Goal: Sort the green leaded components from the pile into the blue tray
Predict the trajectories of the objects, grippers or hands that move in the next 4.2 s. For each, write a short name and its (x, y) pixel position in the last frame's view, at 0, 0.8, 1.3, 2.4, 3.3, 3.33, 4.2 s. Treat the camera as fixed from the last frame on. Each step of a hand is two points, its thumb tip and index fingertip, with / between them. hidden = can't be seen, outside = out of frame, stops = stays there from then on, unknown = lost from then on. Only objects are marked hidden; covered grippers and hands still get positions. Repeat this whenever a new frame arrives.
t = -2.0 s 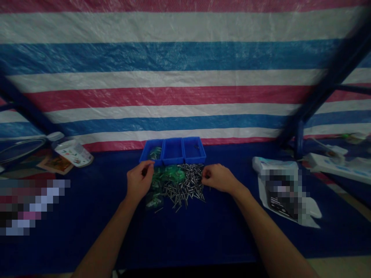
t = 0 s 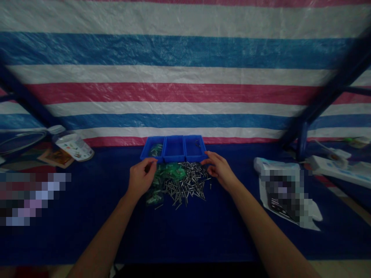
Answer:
small bag of green components: hidden (171, 167) (174, 170) (173, 168) (174, 169) (174, 169) (156, 148)
left hand: (155, 162)/(158, 162) (163, 163)/(167, 159) (175, 173)/(175, 167) (174, 173)/(175, 171) (173, 170)/(168, 161) (173, 170)/(168, 160) (145, 150)/(143, 145)
right hand: (207, 151)/(203, 154) (182, 167)/(180, 156) (175, 173)/(177, 177) (174, 173)/(182, 179) (176, 170)/(178, 165) (176, 170)/(178, 163) (194, 154)/(192, 155)

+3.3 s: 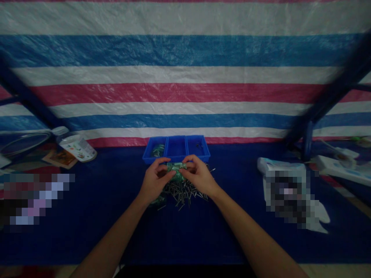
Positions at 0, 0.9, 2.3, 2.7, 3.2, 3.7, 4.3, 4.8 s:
small bag of green components: (176, 169) (158, 148) stops
left hand: (175, 171)/(170, 161) (147, 150)/(145, 145) (172, 172)/(175, 171) (174, 170)/(176, 160) (178, 169)/(178, 170) (180, 171)/(179, 171) stops
right hand: (178, 170)/(180, 163) (196, 154)/(195, 155) (179, 180)/(179, 173) (185, 168)/(182, 170) (182, 167)/(181, 162) (181, 170)/(181, 172) stops

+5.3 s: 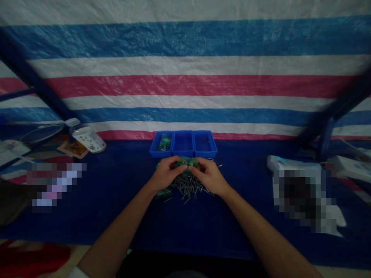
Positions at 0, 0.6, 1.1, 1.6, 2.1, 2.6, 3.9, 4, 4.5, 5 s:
small bag of green components: (187, 162) (187, 164) (188, 164) (187, 165) (168, 144) stops
left hand: (187, 166)/(186, 166) (187, 167)/(185, 168) (187, 166)/(183, 170) (179, 162)/(187, 160) (164, 150)/(165, 139) (163, 149)/(160, 146) (169, 150)/(168, 145) (173, 156)/(173, 150) (180, 168)/(182, 166) (180, 168)/(183, 164)
right hand: (188, 168)/(189, 169) (187, 169)/(186, 170) (188, 169)/(191, 173) (198, 166)/(189, 158) (196, 159)/(192, 156) (198, 161)/(191, 159) (197, 165)/(189, 163) (195, 168)/(188, 165) (191, 175)/(188, 172) (192, 174)/(188, 173)

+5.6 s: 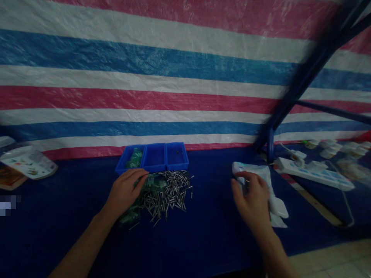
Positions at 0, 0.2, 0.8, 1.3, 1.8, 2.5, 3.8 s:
left hand: (146, 177)/(148, 174) (145, 175)/(146, 172) (141, 172)/(142, 171) (149, 174)/(149, 175) (159, 185)/(161, 183) (157, 186)/(156, 186) (159, 188)/(160, 185)
right hand: (233, 179)/(236, 174) (255, 187)/(261, 179) (268, 198)/(271, 191) (154, 186)/(155, 189) (159, 186)/(162, 193) (158, 190)/(159, 196) (159, 191)/(164, 198)

